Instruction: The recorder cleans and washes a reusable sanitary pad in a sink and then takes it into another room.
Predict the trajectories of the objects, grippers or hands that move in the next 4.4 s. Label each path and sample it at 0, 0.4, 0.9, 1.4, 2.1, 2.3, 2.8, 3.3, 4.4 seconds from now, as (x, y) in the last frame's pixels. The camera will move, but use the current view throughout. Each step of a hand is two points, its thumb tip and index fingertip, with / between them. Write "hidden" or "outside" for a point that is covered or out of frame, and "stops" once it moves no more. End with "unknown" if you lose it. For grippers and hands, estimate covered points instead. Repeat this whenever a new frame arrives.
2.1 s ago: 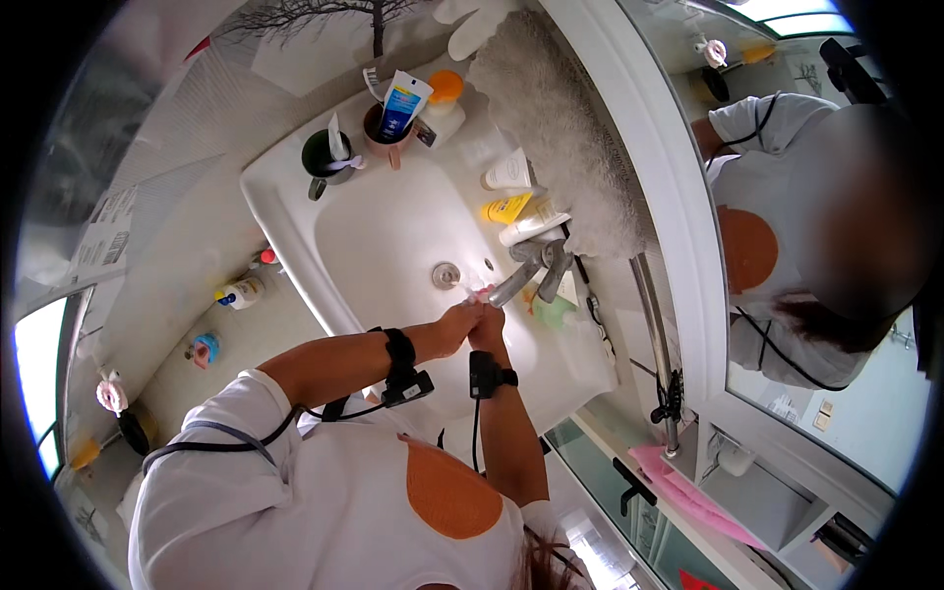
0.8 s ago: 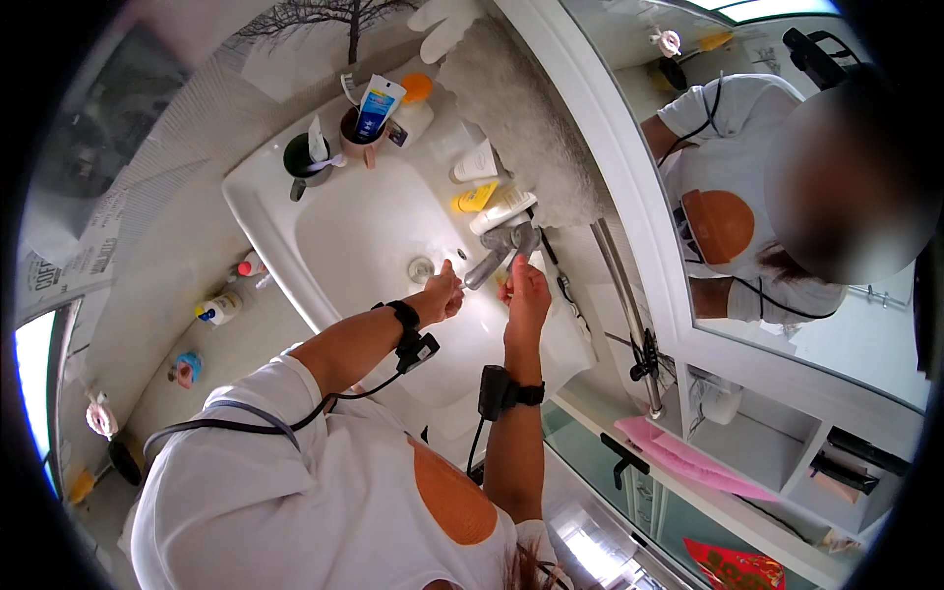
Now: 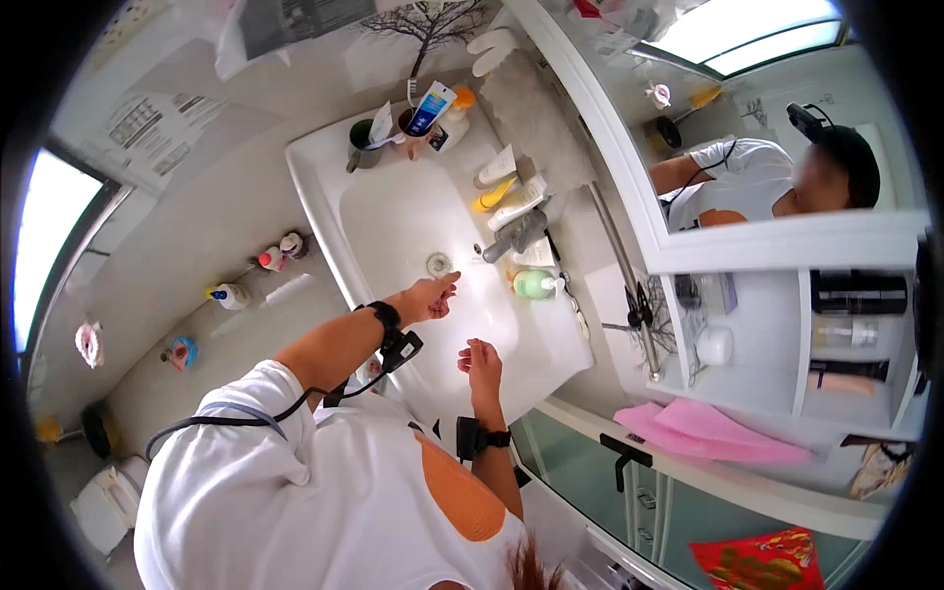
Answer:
pink and white cloth pad: (445, 294) (429, 311) (405, 336) (255, 394) (190, 454) (171, 479) (167, 480) (181, 475) (219, 460)
brown soap bar: hidden hidden hidden hidden hidden hidden (171, 366) (171, 366) (188, 351)
left hand: (454, 277)/(452, 282) (481, 265)/(467, 283) (399, 336)/(408, 325) (230, 412)/(234, 388) (187, 465)/(188, 449) (165, 477)/(168, 456) (153, 483)/(147, 466) (177, 479)/(174, 470) (222, 471)/(221, 463)
right hand: (475, 338)/(467, 340) (484, 365)/(476, 363) (431, 351)/(424, 340) (282, 378)/(268, 359) (166, 453)/(156, 435) (194, 512)/(175, 499) (196, 442)/(192, 435) (194, 390)/(190, 380) (199, 351)/(190, 347)

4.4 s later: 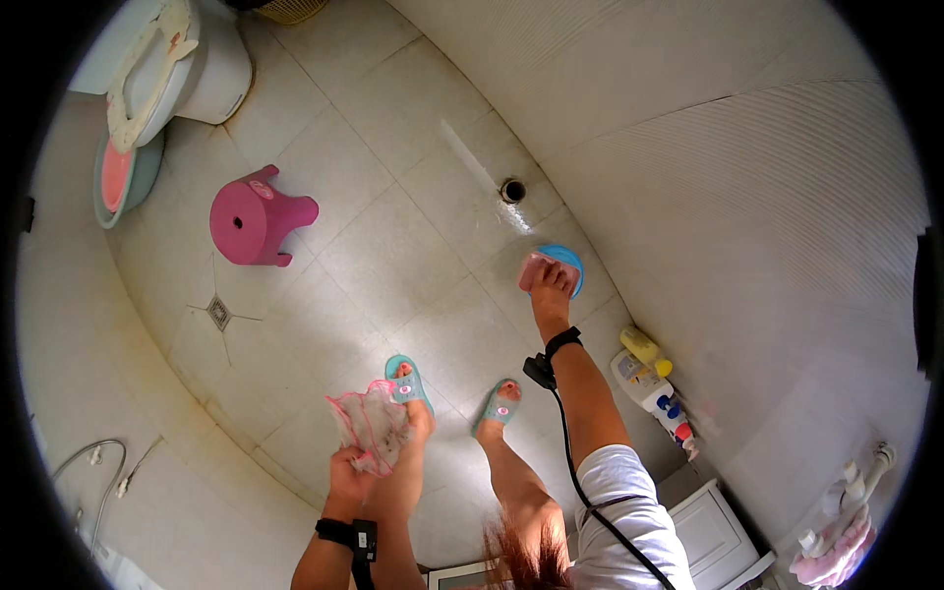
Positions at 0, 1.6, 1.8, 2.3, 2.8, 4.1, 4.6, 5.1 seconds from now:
pink and white cloth pad: (372, 425) outside hidden hidden hidden hidden hidden hidden
left hand: (359, 450)/(367, 430) outside unknown

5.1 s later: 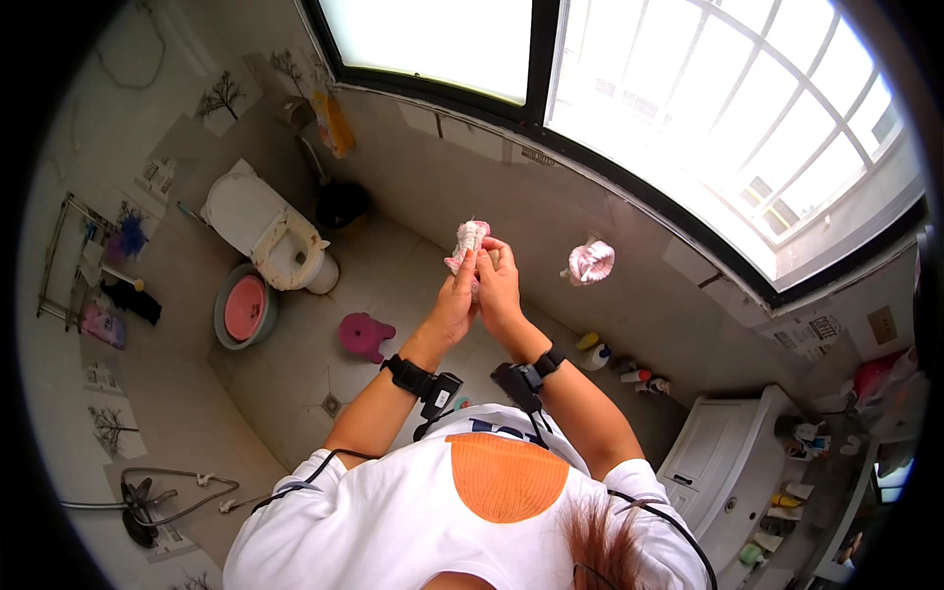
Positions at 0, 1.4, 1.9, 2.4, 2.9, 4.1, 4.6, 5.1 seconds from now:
pink and white cloth pad: (469, 245) (464, 254) (488, 258) (482, 280) (497, 277) (485, 266) (479, 253) (456, 234)
left hand: (468, 251)/(487, 248) (455, 251)/(478, 246) (479, 257)/(506, 256) (463, 245)/(482, 253) (505, 293)/(514, 279) (437, 252)/(461, 237) (443, 249)/(478, 244) (432, 232)/(467, 225)
right hand: (482, 249)/(478, 239) (467, 271)/(468, 248) (509, 231)/(506, 221) (501, 270)/(484, 266) (518, 244)/(515, 236) (449, 257)/(442, 246) (465, 242)/(459, 236) (485, 243)/(472, 232)

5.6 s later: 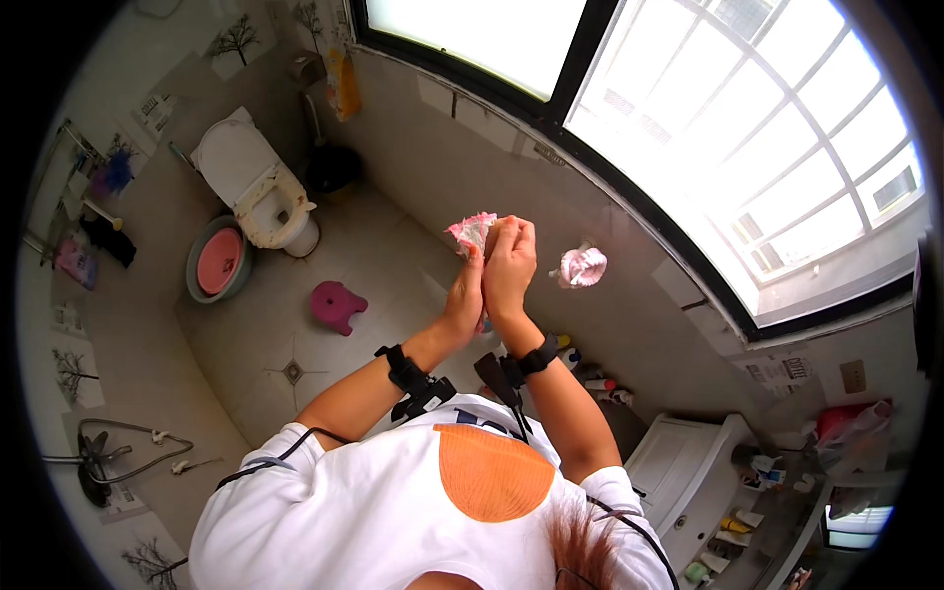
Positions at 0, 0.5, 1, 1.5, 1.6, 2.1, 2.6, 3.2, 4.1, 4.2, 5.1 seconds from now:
pink and white cloth pad: (472, 235) (468, 227) (466, 271) (441, 279) (436, 293) (378, 385) (366, 399) (421, 352) (606, 414) (636, 451) (662, 558)
brown soap bar: hidden hidden hidden (482, 311) (491, 322) (484, 341) (486, 319) (484, 312) (484, 312) (484, 312) hidden
left hand: (474, 247)/(496, 245) (462, 233)/(495, 227) (459, 235)/(492, 231) (414, 258)/(442, 254) (411, 275)/(435, 273) (364, 366)/(375, 366) (353, 386)/(362, 385) (420, 350)/(426, 344) (608, 393)/(618, 396) (627, 440)/(636, 442) (668, 554)/(662, 558)

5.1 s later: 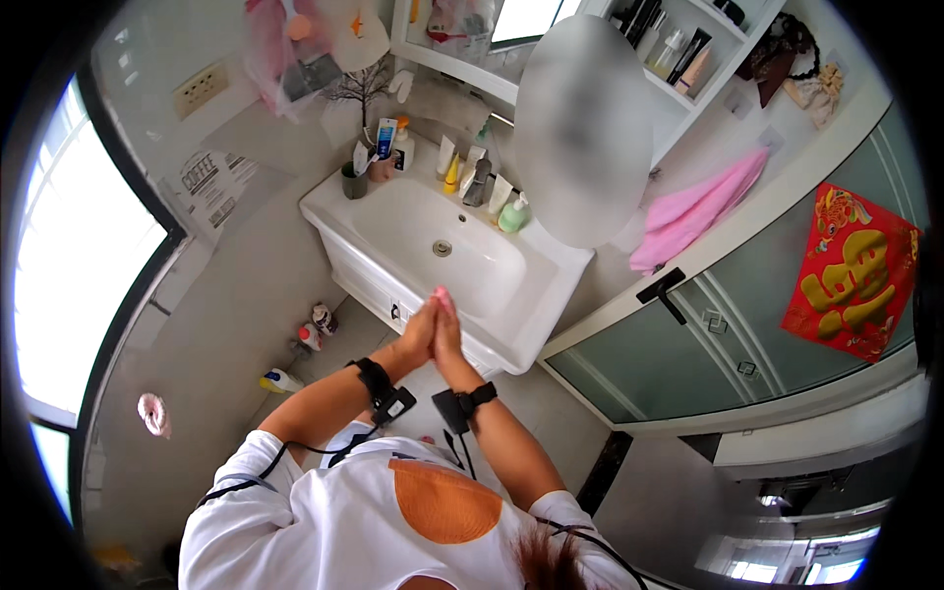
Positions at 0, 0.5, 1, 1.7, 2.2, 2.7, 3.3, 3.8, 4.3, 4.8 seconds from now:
pink and white cloth pad: (440, 299) (451, 258) (439, 251) (414, 237) (409, 238) (423, 241) (425, 239) (416, 228) (423, 240) (424, 237)
left hand: (433, 292)/(448, 294) (447, 250)/(458, 253) (439, 240)/(449, 235) (419, 235)/(420, 230) (410, 228)/(411, 224) (422, 232)/(423, 227) (411, 230)/(419, 229) (423, 228)/(429, 227) stops
right hand: (439, 301)/(439, 289) (455, 248)/(458, 243) (447, 237)/(450, 235) (423, 233)/(423, 230) (414, 228)/(413, 220) (427, 233)/(426, 229) (431, 232)/(425, 217) (418, 227)/(414, 223) (421, 229)/(421, 223) (425, 227)/(427, 219)

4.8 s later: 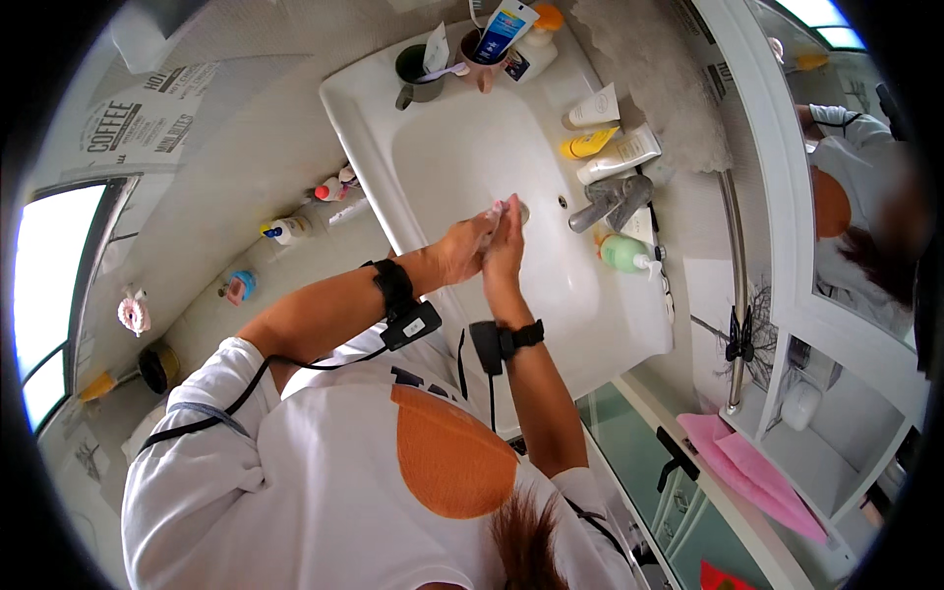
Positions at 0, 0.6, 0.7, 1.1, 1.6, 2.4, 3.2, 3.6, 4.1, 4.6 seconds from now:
pink and white cloth pad: (491, 226) (459, 238) (461, 240) (483, 247) (485, 243) (495, 236) (503, 242) (489, 227) (490, 253) (502, 245)
left hand: (498, 208)/(513, 212) (473, 205)/(486, 212) (472, 207)/(484, 212) (478, 228)/(480, 234) (480, 209)/(491, 224) (508, 200)/(511, 216) (512, 213)/(505, 236) (498, 210)/(496, 229) (505, 222)/(505, 245) (501, 219)/(507, 216)
right hand: (500, 211)/(514, 191) (471, 231)/(490, 193) (467, 234)/(486, 195) (506, 239)/(508, 214) (503, 243)/(503, 226) (523, 226)/(520, 224) (520, 219)/(510, 229) (510, 219)/(502, 228) (522, 222)/(511, 238) (538, 232)/(516, 234)

